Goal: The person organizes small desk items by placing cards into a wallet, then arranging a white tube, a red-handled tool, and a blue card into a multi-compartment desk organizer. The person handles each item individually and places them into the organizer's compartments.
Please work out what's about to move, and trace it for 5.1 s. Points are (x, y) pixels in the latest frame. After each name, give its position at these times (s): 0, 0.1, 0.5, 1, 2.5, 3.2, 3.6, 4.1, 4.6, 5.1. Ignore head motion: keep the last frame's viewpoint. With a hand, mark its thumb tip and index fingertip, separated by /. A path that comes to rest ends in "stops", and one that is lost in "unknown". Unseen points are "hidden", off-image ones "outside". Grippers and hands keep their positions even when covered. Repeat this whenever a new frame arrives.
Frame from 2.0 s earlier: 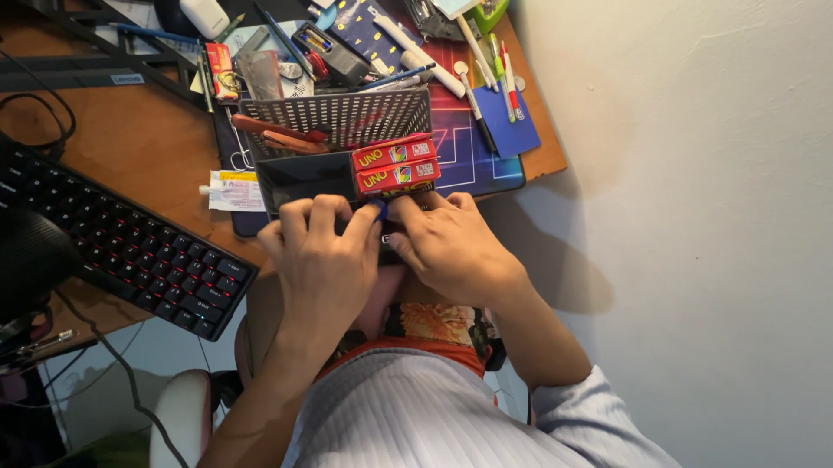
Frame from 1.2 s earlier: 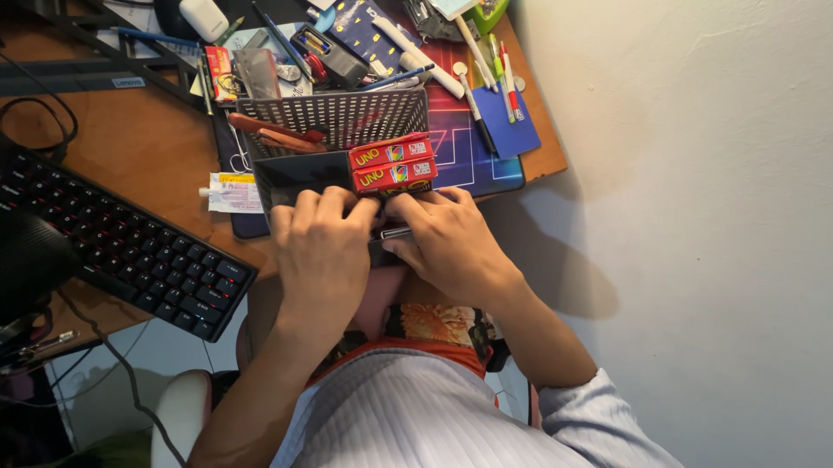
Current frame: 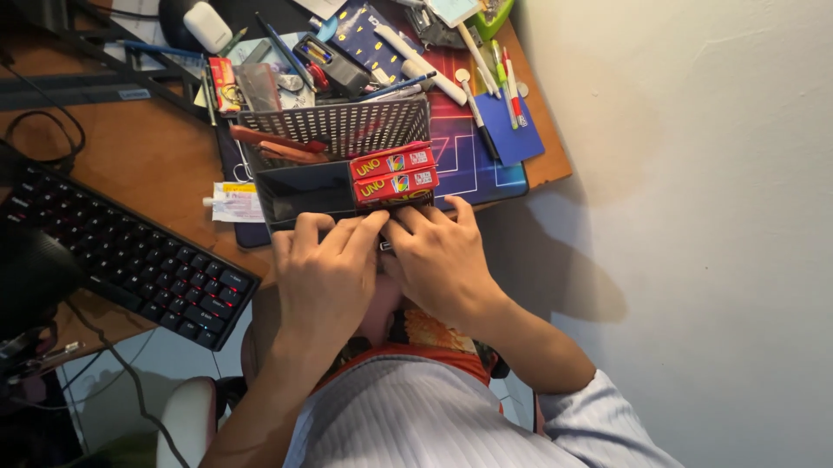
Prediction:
white stylus sleeve: (420, 62) (420, 62) (420, 62) (420, 62) (508, 68) (364, 352) (344, 354) (342, 367) (364, 378) (391, 352)
left hand: (369, 244)/(386, 218) (369, 243)/(382, 228) (375, 282)/(378, 273) (510, 413)/(521, 327) (418, 371)/(439, 375) (376, 380)/(387, 368) (343, 372)/(353, 340) (337, 384)/(344, 370) (368, 393)/(364, 385) (362, 374)/(368, 370)
right hand: (390, 255)/(388, 232) (387, 261)/(384, 237) (373, 279)/(369, 241) (518, 379)/(551, 377) (526, 115)/(522, 109) (385, 356)/(371, 356) (375, 356)/(364, 356) (378, 375)/(370, 370) (378, 384)/(375, 382) (446, 320)/(444, 308)

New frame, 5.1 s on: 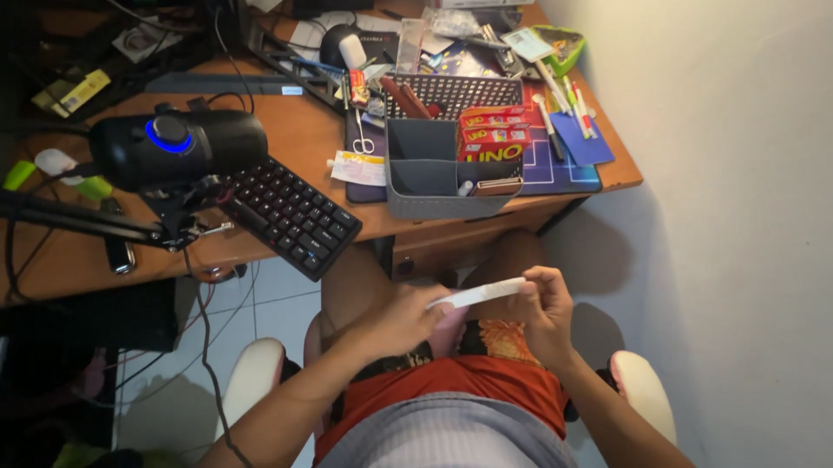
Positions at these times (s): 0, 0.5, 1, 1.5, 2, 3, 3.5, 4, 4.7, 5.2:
white stylus sleeve: (478, 294) (499, 320) (490, 298) (489, 302) (485, 307) (481, 287) (468, 322) (467, 319) (456, 285) (453, 279)
white stylus pen: hidden hidden hidden hidden hidden (542, 271) (502, 312) (518, 295) (546, 299) (474, 321)
left hand: (449, 307)/(454, 309) (472, 317)/(476, 331) (456, 305)/(459, 328) (456, 305)/(450, 325) (458, 303)/(446, 323) (442, 297)/(437, 310) (466, 330)/(457, 336) (462, 322)/(445, 336) (445, 307)/(462, 273) (468, 316)/(472, 312)
right hand: (527, 282)/(525, 274) (545, 310)/(536, 315) (527, 290)/(528, 293) (539, 286)/(530, 301) (513, 298)/(516, 300) (602, 260)/(590, 264) (507, 305)/(497, 307) (572, 266)/(560, 272) (556, 284)/(527, 300) (484, 326)/(481, 357)

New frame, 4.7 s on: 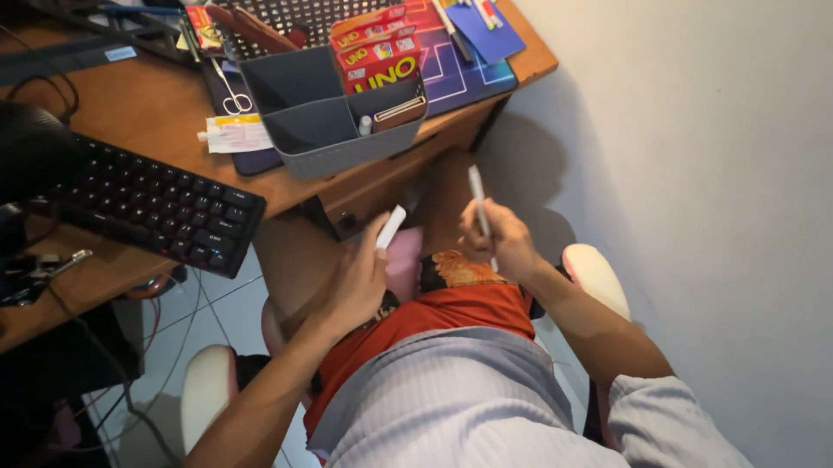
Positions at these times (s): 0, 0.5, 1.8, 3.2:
white stylus sleeve: (388, 231) (381, 226) (411, 251) (418, 264)
white stylus pen: (483, 218) (414, 264) (439, 247) (439, 251)
left hand: (383, 258)/(391, 217) (406, 260)/(411, 255) (420, 279)/(418, 288) (420, 282)/(402, 304)
right hand: (489, 201)/(464, 225) (424, 266)/(430, 297) (455, 222)/(443, 229) (456, 225)/(437, 238)

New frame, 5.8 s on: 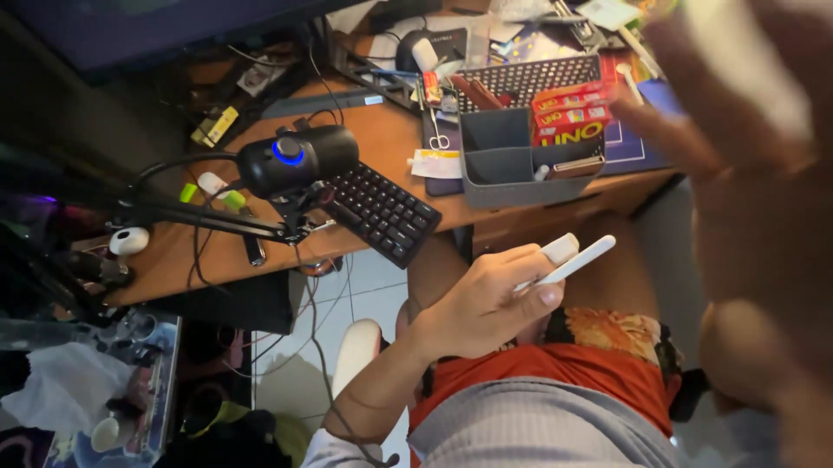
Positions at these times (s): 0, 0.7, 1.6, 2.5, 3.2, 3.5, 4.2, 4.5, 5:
white stylus sleeve: (552, 254) (540, 259) (527, 259) (518, 261) (534, 265) (546, 280) (583, 312) (602, 318) (619, 307)
white stylus pen: (566, 269) (604, 287) (619, 286) (628, 285) (718, 261) (677, 275) hidden hidden hidden
left hand: (556, 289)/(547, 304) (544, 295)/(541, 304) (534, 287)/(508, 302) (536, 283)/(516, 294) (525, 273)/(546, 253) (528, 281)/(562, 271) (579, 318)/(595, 314) (588, 332)/(594, 328) (585, 324)/(590, 326)
right hand: (752, 305)/(800, 146) (666, 295)/(666, 279) (711, 287)/(703, 294) (707, 285)/(707, 293) (822, 267)/(799, 259) (764, 274)/(746, 272) (601, 331)/(582, 271) (656, 319)/(644, 302) (615, 324)/(669, 282)

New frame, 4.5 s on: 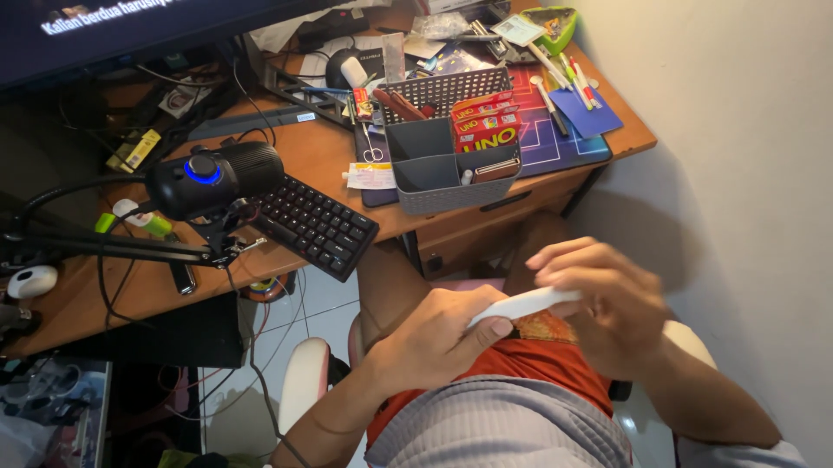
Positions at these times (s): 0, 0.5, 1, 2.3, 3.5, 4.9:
white stylus sleeve: (515, 307) (533, 295) (508, 269) outside (376, 1) (401, 68)
left hand: (503, 322)/(515, 319) (506, 315)/(515, 317) (484, 299)/(486, 308) (467, 227)/(483, 233) (410, 100)/(364, 64) (511, 106)/(518, 104)
right hand: (558, 302)/(549, 287) (529, 312)/(565, 266) (521, 261)/(528, 242) outside outside (405, 33)/outside

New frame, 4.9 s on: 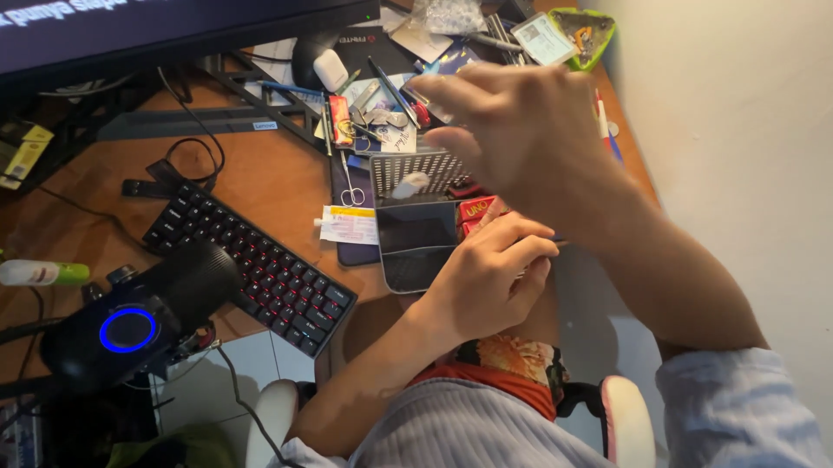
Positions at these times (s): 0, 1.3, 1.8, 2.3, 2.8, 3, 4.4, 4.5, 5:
white stylus sleeve: (410, 186) hidden hidden hidden (406, 180) (404, 179) (382, 171) stops
small red-handled cutters: hidden (513, 153) hidden hidden hidden hidden (446, 184) (440, 180) (457, 110)
pliers with long red-orange handles: hidden (514, 173) hidden hidden hidden hidden hidden hidden (496, 176)
left hand: (541, 255)/(550, 257) (477, 150)/(480, 164) (459, 125)/(469, 143) (432, 146)/(449, 148) (376, 162)/(370, 146) (373, 160)/(384, 154) (378, 173)/(376, 147) (378, 170)/(376, 146) (378, 167)/(379, 141)
right hand: (421, 136)/(420, 86) (522, 141)/(523, 147) (490, 153)/(506, 145) (502, 145)/(498, 153) (451, 155)/(464, 166) (452, 174)/(473, 182) (455, 157)/(476, 161) (446, 159)/(467, 162) (482, 99)/(494, 93)

